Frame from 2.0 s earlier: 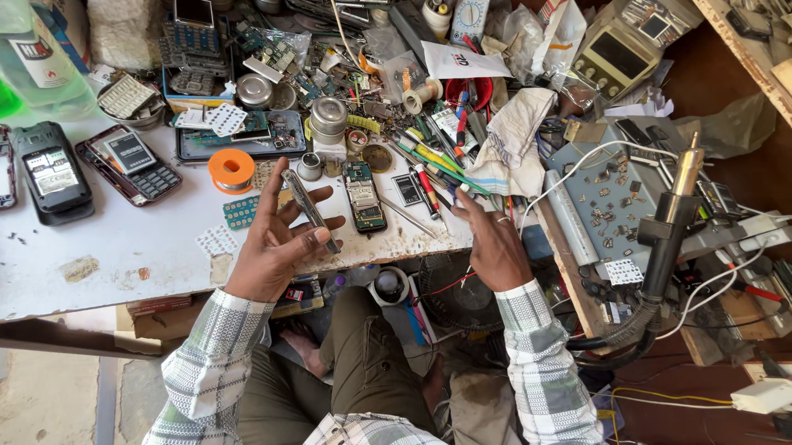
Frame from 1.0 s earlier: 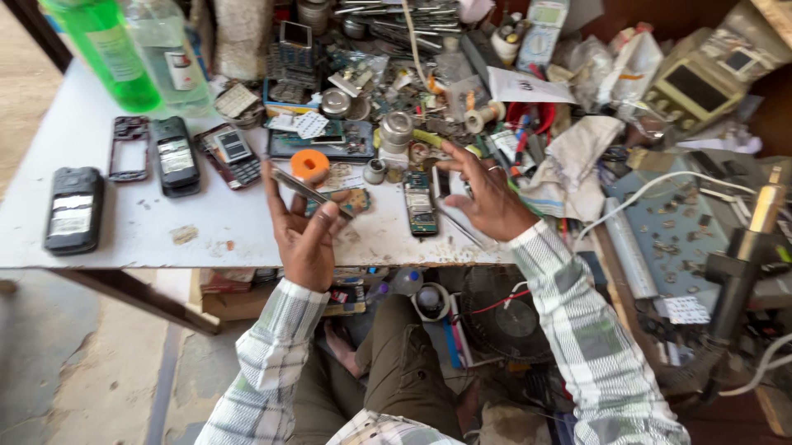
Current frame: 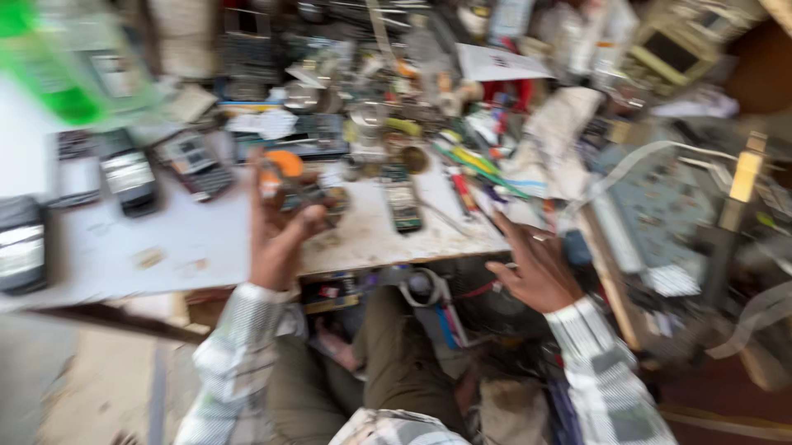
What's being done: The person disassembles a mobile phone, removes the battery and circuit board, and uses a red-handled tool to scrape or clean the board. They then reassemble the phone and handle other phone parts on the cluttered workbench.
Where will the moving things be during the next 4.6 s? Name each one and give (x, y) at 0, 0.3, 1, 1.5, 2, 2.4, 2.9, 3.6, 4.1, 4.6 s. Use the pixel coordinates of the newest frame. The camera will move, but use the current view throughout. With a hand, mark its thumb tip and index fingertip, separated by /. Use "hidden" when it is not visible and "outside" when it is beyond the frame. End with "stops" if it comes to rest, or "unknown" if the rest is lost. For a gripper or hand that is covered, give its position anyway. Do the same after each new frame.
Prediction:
black phone inner frame: (297, 198) (314, 193) (356, 205) (353, 203) (350, 207) (342, 223) (333, 208) stops
thin dark metal pry tool: (494, 226) (505, 232) (389, 207) (386, 209) (375, 198) (427, 199) (398, 224) hidden hidden hidden
left hand: (316, 212)/(256, 153) (334, 214)/(282, 149) (382, 227)/(334, 166) (378, 224)/(332, 162) (378, 230)/(333, 168) (345, 243)/(334, 158) (335, 227)/(314, 155) (336, 211)/(292, 164) (343, 207)/(295, 167) (343, 199)/(300, 167)
right hand: (498, 263)/(500, 210) (517, 251)/(519, 224) (392, 215)/(391, 197) (382, 214)/(380, 188) (380, 208)/(374, 182) (416, 212)/(420, 186) (404, 231)/(399, 211) (370, 221)/(367, 201) (363, 217)/(358, 194) (369, 226)/(364, 206)

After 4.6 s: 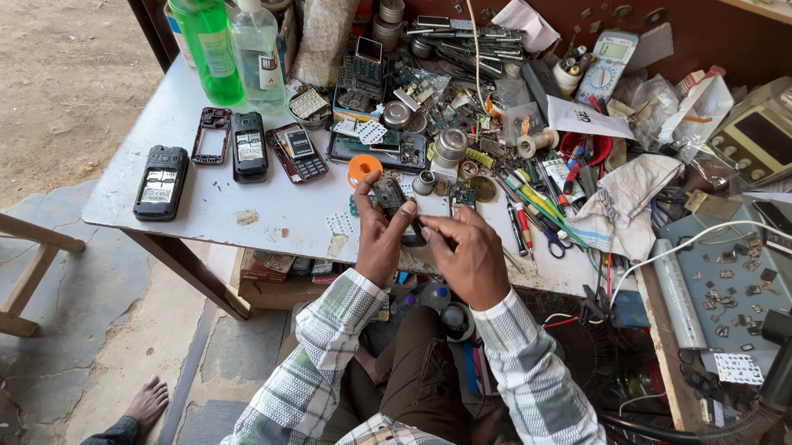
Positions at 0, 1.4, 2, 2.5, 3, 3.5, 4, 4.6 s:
black phone inner frame: (398, 208) (389, 212) (384, 209) (386, 211) (384, 210) (380, 207) (399, 209) (403, 215)
left hand: (409, 206)/(378, 172) (391, 203)/(364, 178) (394, 204)/(356, 178) (387, 200)/(356, 174) (377, 196)/(350, 180) (373, 197)/(346, 181) (394, 201)/(358, 173) (386, 228)/(366, 180)
right hand: (426, 234)/(426, 216) (429, 246)/(430, 228) (433, 249)/(423, 228) (433, 241)/(428, 222) (427, 237)/(431, 218) (434, 232)/(431, 214) (436, 233)/(436, 217) (439, 237)/(432, 227)

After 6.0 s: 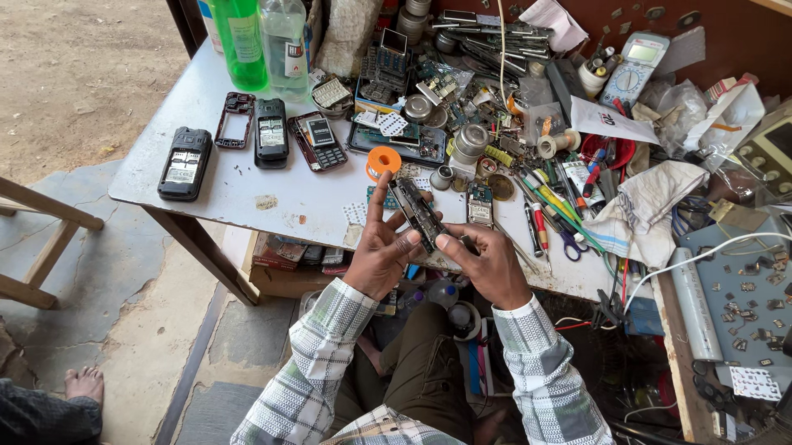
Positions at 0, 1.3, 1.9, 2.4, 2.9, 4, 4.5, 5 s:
black phone inner frame: (418, 214) hidden hidden (414, 210) (432, 212) (424, 242) stops
dark grey phone front cover with keypad: (412, 219) (365, 221) (322, 201) (322, 211) stops
teal phone circuit board: (416, 215) (441, 203) (432, 215) (411, 209) (406, 223) (401, 243) (414, 246) (422, 250)
thin dark metal pry tool: (469, 245) (500, 230) (495, 242) hidden hidden (511, 234) (562, 230) hidden
left hand: (418, 236)/(385, 173) (357, 242)/(323, 182) (343, 225)/(331, 184) (415, 233)/(410, 200) (407, 240)/(408, 211) (392, 257)/(409, 225) (405, 259)/(421, 230) (411, 262)/(429, 232)
right hand: (442, 240)/(444, 230) (478, 220)/(459, 224) (475, 230)/(456, 236) (432, 247)/(433, 228) (460, 229)/(448, 224) (510, 233)/(519, 226) (563, 254)/(574, 234) (523, 252)/(532, 232)

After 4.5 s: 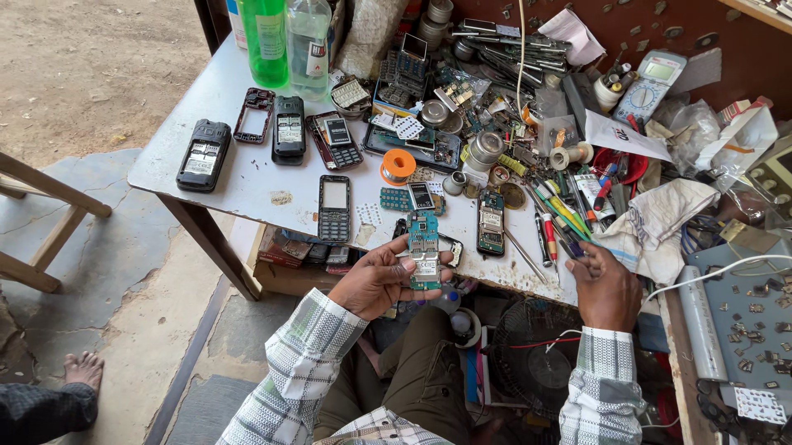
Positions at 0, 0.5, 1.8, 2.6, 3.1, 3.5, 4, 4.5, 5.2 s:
teal phone circuit board: (424, 250) (432, 254) (497, 310) (492, 306) (490, 287) (503, 293) (499, 298) (492, 298) (500, 277)
thin dark metal pry tool: (570, 242) hidden (573, 271) stops
left hand: (414, 262)/(432, 234) (420, 266)/(439, 237) (478, 302)/(485, 302) (473, 296)/(479, 296) (469, 290)/(473, 285) (467, 292)/(471, 282) (477, 294)/(479, 274) (470, 292)/(471, 272) (355, 269)/(347, 258)
right hand: (570, 266)/(582, 248) (532, 262)/(541, 243) (514, 290)/(510, 278) (510, 282)/(505, 272) (473, 322)/(506, 298) (513, 318)/(504, 298) (524, 320)/(493, 307) (518, 324)/(486, 307) (523, 304)/(491, 285)

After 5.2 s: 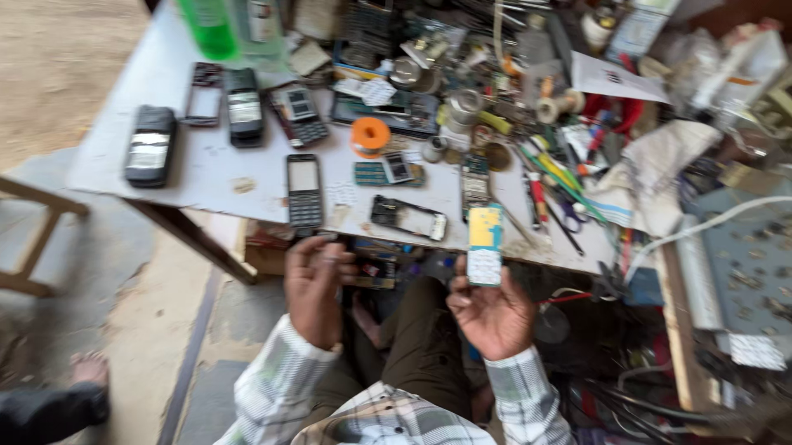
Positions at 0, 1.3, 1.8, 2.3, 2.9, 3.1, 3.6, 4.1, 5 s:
dark grey phone front cover with keypad: (303, 190) (310, 199) (313, 207) (306, 207) (310, 206) (311, 205) (285, 199) (279, 179) (279, 179)
teal phone circuit board: (485, 245) (429, 207) (302, 104) (290, 103) (291, 108) (288, 109) (288, 109) (290, 105) (323, 182)
black keypad phone faceplate: (306, 124) (306, 124) hidden hidden hidden hidden hidden hidden (323, 186)
left hand: (332, 251)/(323, 239) (307, 223)/(273, 212) (315, 233)/(302, 220) (312, 231)/(300, 221) (315, 231)/(301, 221) (317, 233)/(303, 222) (298, 224)/(281, 217) (298, 208)/(252, 203) (322, 186)/(303, 167)
right hand: (510, 271)/(477, 253) (437, 245)/(455, 209) (308, 126)/(322, 90) (287, 134)/(310, 85) (289, 134)/(309, 71) (314, 118)/(342, 59) (300, 142)/(318, 83) (292, 134)/(316, 80) (346, 197)/(359, 160)

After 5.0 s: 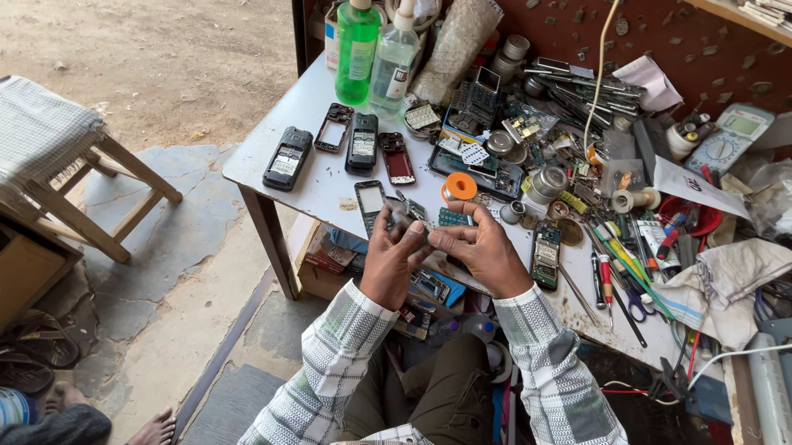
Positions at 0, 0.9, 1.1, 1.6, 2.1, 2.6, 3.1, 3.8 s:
teal phone circuit board: (415, 220) (439, 232) (440, 232) (441, 235) (434, 234) (438, 243) (439, 239) (459, 254)
black keypad phone faceplate: (412, 224) (426, 234) (428, 234) (436, 238) (431, 238) (436, 248) (438, 243) (459, 259)
left hand: (414, 223)/(396, 205) (420, 245)/(409, 212) (423, 245)/(415, 212) (428, 246)/(421, 209) (434, 249)/(416, 208) (440, 254)/(423, 211) (448, 261)/(421, 204) (441, 259)/(414, 209)
right hand: (436, 237)/(449, 209) (438, 269)/(457, 239) (440, 272)/(455, 245) (441, 279)/(454, 250) (440, 285)/(451, 253) (458, 277)/(456, 273) (464, 272)/(466, 265) (498, 252)/(492, 237)

